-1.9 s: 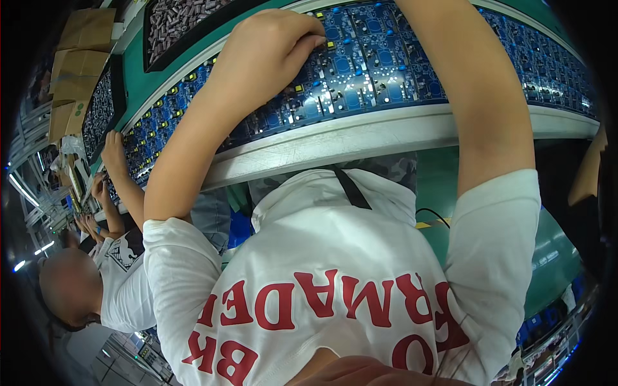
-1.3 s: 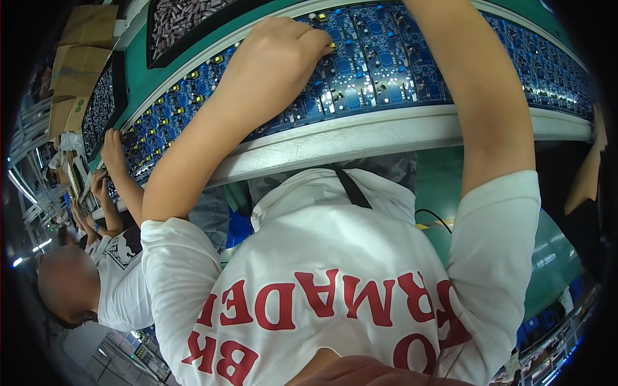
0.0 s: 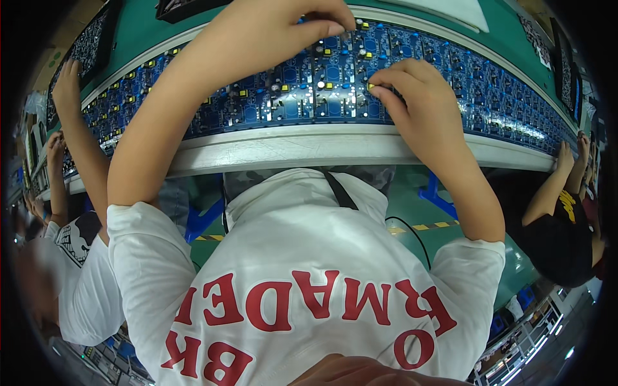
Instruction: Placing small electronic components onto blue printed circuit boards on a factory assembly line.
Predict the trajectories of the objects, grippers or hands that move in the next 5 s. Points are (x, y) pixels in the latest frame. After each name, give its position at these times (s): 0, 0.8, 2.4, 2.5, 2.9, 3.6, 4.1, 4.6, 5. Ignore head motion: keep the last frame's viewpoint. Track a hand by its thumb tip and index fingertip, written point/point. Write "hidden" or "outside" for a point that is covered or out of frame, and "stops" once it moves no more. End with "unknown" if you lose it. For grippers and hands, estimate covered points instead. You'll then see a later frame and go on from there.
dark cylindrical capacitor: (346, 35) (345, 70) (348, 87) hidden hidden hidden hidden hidden hidden
dark cylindrical capacitor: hidden hidden hidden hidden hidden hidden outside (368, 16) (369, 16)
left hand: (343, 30)/(352, 21) (340, 69)/(349, 61) (332, 83)/(349, 78) (337, 87)/(350, 80) outside outside outside (347, 14)/(357, 9) (363, 13)/(369, 7)
right hand: (378, 90)/(377, 79) outside unknown

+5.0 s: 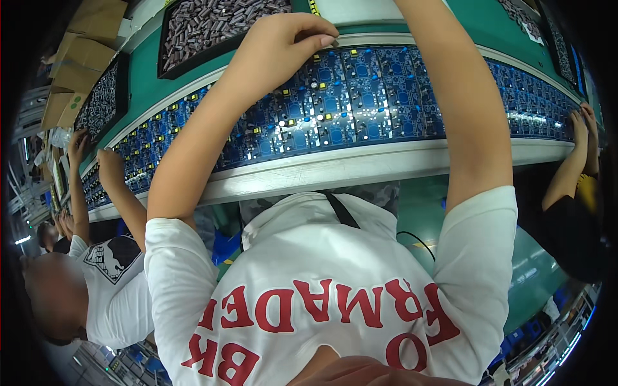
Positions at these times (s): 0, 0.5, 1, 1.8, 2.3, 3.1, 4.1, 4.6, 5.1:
dark cylindrical capacitor: hidden hidden hidden hidden hidden hidden (324, 71) (335, 82) (336, 83)
left hand: (327, 42)/(333, 34) (322, 45)/(326, 34) (320, 52)/(324, 41) (331, 48)/(341, 43) (284, 5)/outside (234, 4)/(230, 4) (310, 69)/(322, 58) (324, 81)/(334, 72) (318, 79)/(332, 75)
right hand: outside outside outside outside outside (371, 85)/(368, 75) outside outside outside

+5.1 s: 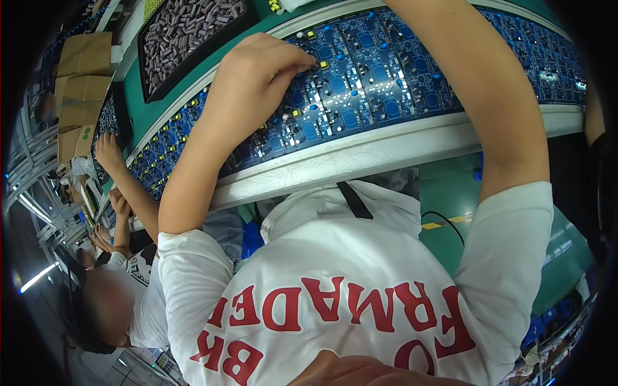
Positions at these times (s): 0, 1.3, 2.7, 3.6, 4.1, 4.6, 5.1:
left hand: (294, 67)/(307, 59) (300, 72)/(315, 58) (301, 68)/(312, 55) (309, 74)/(308, 69) (311, 73)/(305, 69) (303, 64)/(313, 56) (307, 61)/(318, 53)
right hand: outside outside (386, 79)/(375, 69) (385, 85)/(374, 73) (385, 85)/(373, 72) (394, 86)/(382, 73) (398, 84)/(386, 71)

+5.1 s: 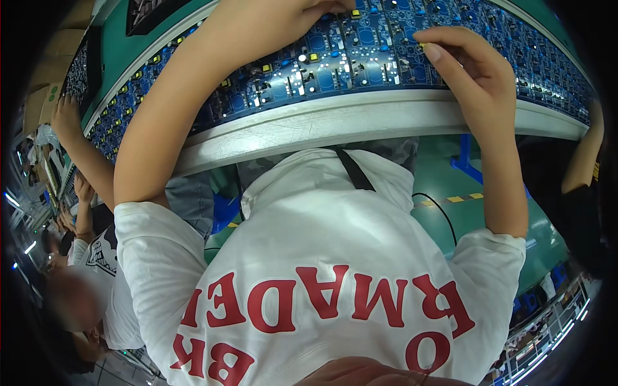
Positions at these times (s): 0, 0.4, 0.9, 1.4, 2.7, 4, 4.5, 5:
small yellow transformer: (422, 44) (422, 44) (399, 41) (367, 50) (361, 47) (371, 56) (377, 54) (380, 53)
left hand: (336, 7)/(351, 2) (330, 17)/(347, 9) outside outside (318, 17)/(327, 3) (324, 68)/(327, 55) (307, 71)/(318, 53) (306, 72)/(319, 54)
right hand: (433, 53)/(421, 37) (433, 52)/(421, 36) (413, 48)/(402, 30) (375, 56)/(372, 45) (381, 58)/(368, 46) (386, 59)/(374, 49) (390, 62)/(381, 53) (390, 60)/(380, 52)

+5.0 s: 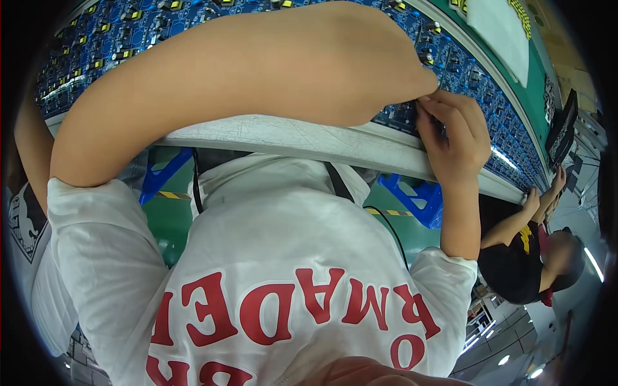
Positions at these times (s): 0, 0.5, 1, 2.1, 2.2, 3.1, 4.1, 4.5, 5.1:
small yellow transformer: (426, 101) (433, 105) (458, 125) (435, 92) (425, 89) (416, 91) (408, 93) (411, 94) (406, 91)
dark cylindrical capacitor: hidden hidden hidden (455, 52) (457, 41) (461, 55) (453, 64) (457, 71) (418, 70)
left hand: (383, 91)/(398, 80) (396, 87)/(402, 78) (426, 116)/(439, 108) (442, 54)/(439, 42) (454, 38)/(444, 29) (460, 51)/(449, 37) (448, 60)/(438, 49) (452, 60)/(440, 48) (416, 64)/(411, 50)
right hand: (423, 106)/(428, 101) (429, 115)/(440, 108) (443, 130)/(454, 114) (434, 101)/(438, 92) (430, 99)/(432, 89) (428, 102)/(427, 93) (417, 104)/(420, 95) (421, 108)/(421, 99) (419, 96)/(418, 86)

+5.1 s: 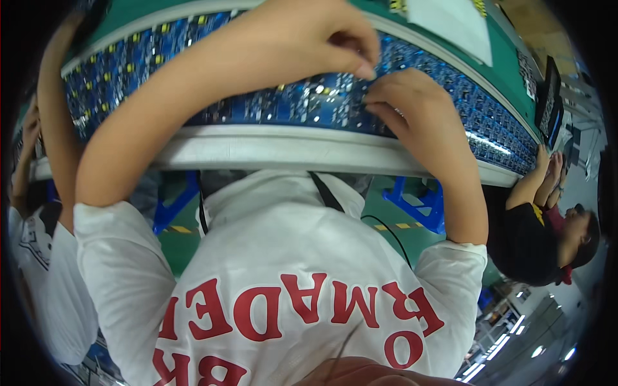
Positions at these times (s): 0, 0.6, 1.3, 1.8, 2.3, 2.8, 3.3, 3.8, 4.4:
small yellow transformer: hidden hidden hidden hidden (444, 8) (400, 44) hidden hidden (387, 40)
dark cylindrical capacitor: (374, 73) (344, 61) (339, 85) (342, 91) hidden hidden hidden hidden hidden
dark cylindrical capacitor: hidden hidden hidden hidden hidden hidden hidden outside (378, 29)
left hand: (368, 68)/(365, 57) (337, 61)/(345, 53) (328, 81)/(338, 75) (319, 86)/(343, 82) (338, 51)/(351, 44) outside outside outside (375, 30)/(379, 25)
right hand: (387, 99)/(384, 89) outside outside outside (439, 15)/(440, 9) (397, 48)/(399, 45) (432, 18)/(433, 17) outside (465, 2)/outside

